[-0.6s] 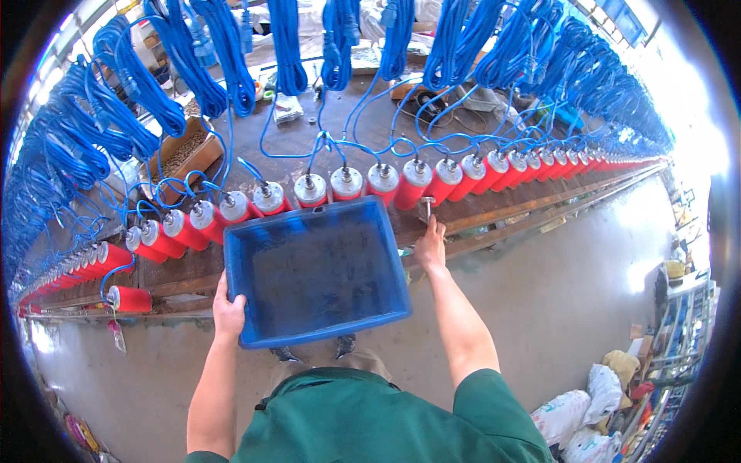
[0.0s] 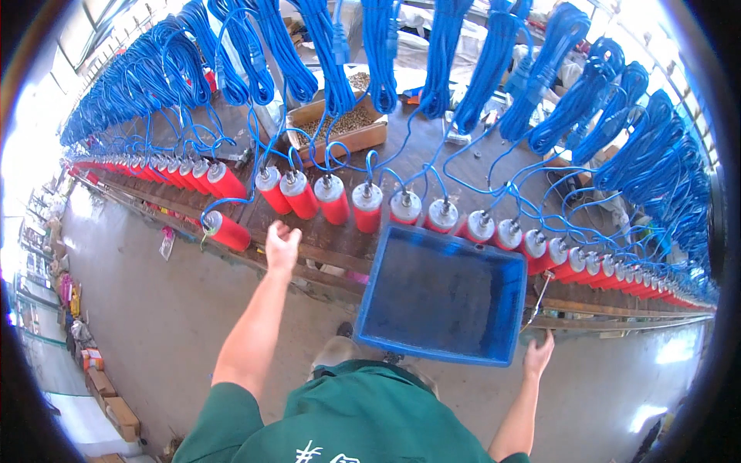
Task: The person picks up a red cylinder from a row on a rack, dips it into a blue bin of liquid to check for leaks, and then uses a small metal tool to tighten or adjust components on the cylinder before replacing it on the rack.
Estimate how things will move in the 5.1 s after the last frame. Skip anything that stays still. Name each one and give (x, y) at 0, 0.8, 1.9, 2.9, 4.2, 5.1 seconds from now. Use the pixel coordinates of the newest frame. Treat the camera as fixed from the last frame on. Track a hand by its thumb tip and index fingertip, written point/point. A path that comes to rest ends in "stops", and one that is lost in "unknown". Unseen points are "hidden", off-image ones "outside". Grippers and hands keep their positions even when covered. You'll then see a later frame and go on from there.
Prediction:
red cylinder with blue cable: (273, 190) (271, 203) (336, 282) (355, 280) stops
metal T-handle tool: hidden hidden hidden (558, 310) (425, 285) (426, 284)
left hand: (299, 230)/(281, 220) (287, 209)/(261, 192) (305, 264)/(310, 263) (319, 261)/(337, 261) (327, 259)/(342, 261) (330, 261)/(345, 261)
right hand: (534, 341)/(549, 328) (461, 397)/(469, 385) (519, 348)/(521, 345) (563, 316)/(559, 316) (447, 278)/(441, 298) (439, 287)/(440, 297)

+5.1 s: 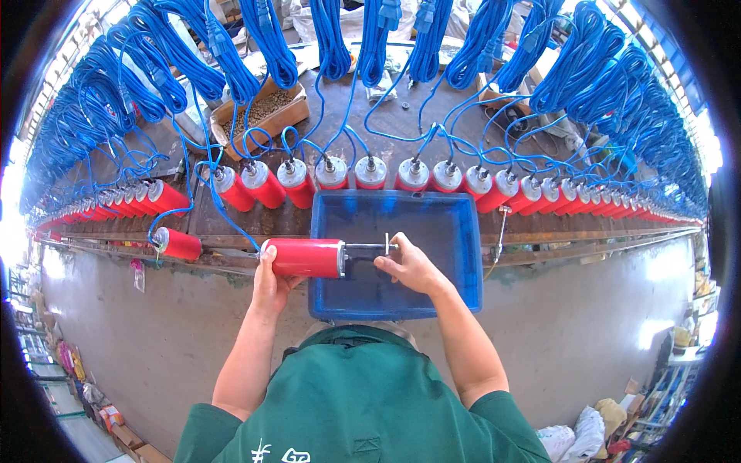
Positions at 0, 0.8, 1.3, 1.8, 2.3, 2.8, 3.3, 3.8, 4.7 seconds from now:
metal air nozzle with hose: (501, 233) (501, 233) (501, 233) (501, 233) (501, 233) (501, 233) (501, 233) (501, 233) (524, 287)
right hand: (383, 245)/(389, 256) (387, 244)/(390, 256) (386, 242)/(385, 234) (392, 238)/(390, 253) (386, 241)/(384, 242) (388, 252)/(391, 240) (387, 265)/(384, 240) (398, 238)/(399, 231) (531, 262)/(532, 250)

